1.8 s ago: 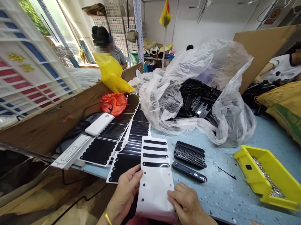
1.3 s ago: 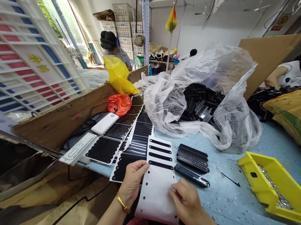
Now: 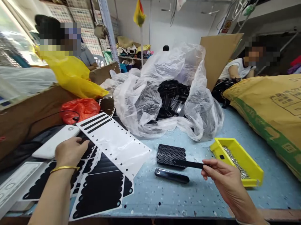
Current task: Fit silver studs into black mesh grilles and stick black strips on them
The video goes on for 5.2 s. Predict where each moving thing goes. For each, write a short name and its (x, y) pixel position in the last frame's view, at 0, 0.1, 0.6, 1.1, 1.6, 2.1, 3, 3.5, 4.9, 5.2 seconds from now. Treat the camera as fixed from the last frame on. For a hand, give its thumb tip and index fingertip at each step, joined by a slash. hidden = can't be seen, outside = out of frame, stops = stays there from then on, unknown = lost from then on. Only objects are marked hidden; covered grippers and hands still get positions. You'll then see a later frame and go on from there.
white sticker backing sheet: (114, 144) (116, 144) (127, 136) stops
black adhesive strip: (189, 164) (187, 164) (178, 159) (172, 160) stops
left hand: (91, 141)/(87, 142) (99, 141)/(96, 142) (163, 174)/(162, 172) (159, 165)/(162, 162) (161, 165)/(163, 161) (160, 165)/(162, 162) (160, 165)/(162, 162) (160, 165)/(162, 162) (159, 158)/(161, 163) (159, 159)/(160, 165)
right hand: (203, 167)/(203, 160) (201, 165)/(201, 162) (192, 160)/(192, 159) (185, 160)/(185, 159) (183, 161)/(183, 160) stops

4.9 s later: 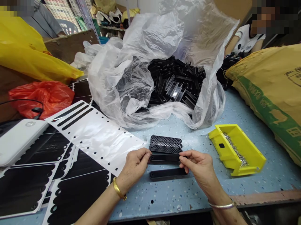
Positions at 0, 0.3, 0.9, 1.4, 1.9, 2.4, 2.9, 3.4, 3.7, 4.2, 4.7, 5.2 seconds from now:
left hand: (151, 153)/(153, 159) (151, 155)/(151, 161) (151, 151)/(151, 161) (153, 154)/(153, 160) (153, 154)/(153, 160) (153, 154)/(153, 160) (153, 154)/(153, 160) (153, 154)/(153, 159) (153, 157)/(155, 154) (170, 180)/(177, 164) stops
right hand: (179, 156)/(179, 156) (179, 156)/(179, 156) (179, 156)/(179, 156) (180, 157)/(178, 156) (177, 155)/(177, 157) (177, 155)/(177, 156) (177, 155)/(178, 157) (178, 156)/(177, 158) (177, 156)/(177, 158) (181, 153)/(178, 155) (185, 157)/(179, 158) (184, 157)/(178, 159)

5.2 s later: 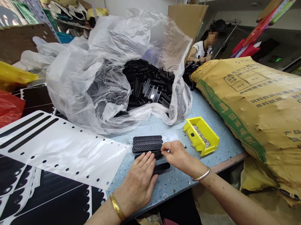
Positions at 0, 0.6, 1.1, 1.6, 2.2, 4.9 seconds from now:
white sticker backing sheet: (56, 148) (56, 148) (56, 148) (56, 148) (56, 148) outside
left hand: (155, 175)/(159, 159) (155, 175)/(159, 159) (154, 175)/(159, 160) (154, 175)/(159, 160) (133, 173)/(133, 157) (60, 221)/(64, 220)
right hand: (165, 151)/(160, 154) (176, 143)/(173, 142) (158, 151)/(164, 151) (166, 145)/(166, 152) (163, 152)/(162, 158) (139, 209)/(140, 212)

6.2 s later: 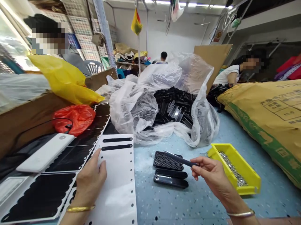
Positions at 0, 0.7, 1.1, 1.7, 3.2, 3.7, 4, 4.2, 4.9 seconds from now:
white sticker backing sheet: (115, 181) (119, 175) stops
black adhesive strip: (181, 160) (178, 164) (177, 162) (169, 166) stops
left hand: (104, 159)/(101, 147) (139, 175)/(143, 168) (155, 165)/(157, 161) (156, 167)/(159, 163) (157, 166)/(159, 164) (157, 166)/(160, 165) (157, 166)/(160, 164) (157, 167)/(159, 164) (156, 161)/(159, 165)
right hand: (192, 166)/(191, 161) (189, 168)/(189, 166) (189, 167)/(189, 165) (180, 165)/(181, 164) (180, 164)/(180, 164) (179, 163)/(180, 163) (179, 164)/(179, 164) stops

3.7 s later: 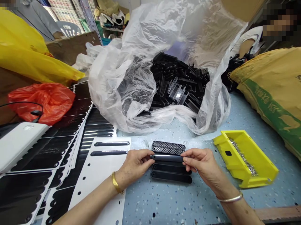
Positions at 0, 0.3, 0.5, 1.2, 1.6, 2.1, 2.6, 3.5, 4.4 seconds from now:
left hand: (153, 160)/(157, 157) (153, 160)/(157, 157) (153, 160)/(156, 157) (152, 155)/(155, 157) (153, 154)/(155, 159) (152, 158)/(155, 157) (153, 160)/(156, 156) stops

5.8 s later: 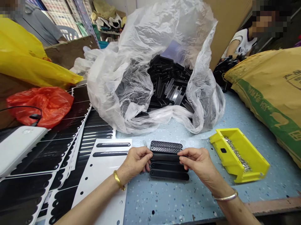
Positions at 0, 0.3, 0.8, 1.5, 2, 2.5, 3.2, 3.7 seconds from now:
left hand: (154, 154)/(153, 159) (155, 154)/(153, 158) (156, 156)/(154, 156) (154, 150)/(154, 155) (157, 154)/(155, 159) (158, 154)/(155, 159) (155, 154)/(153, 156) (168, 182)/(177, 164)

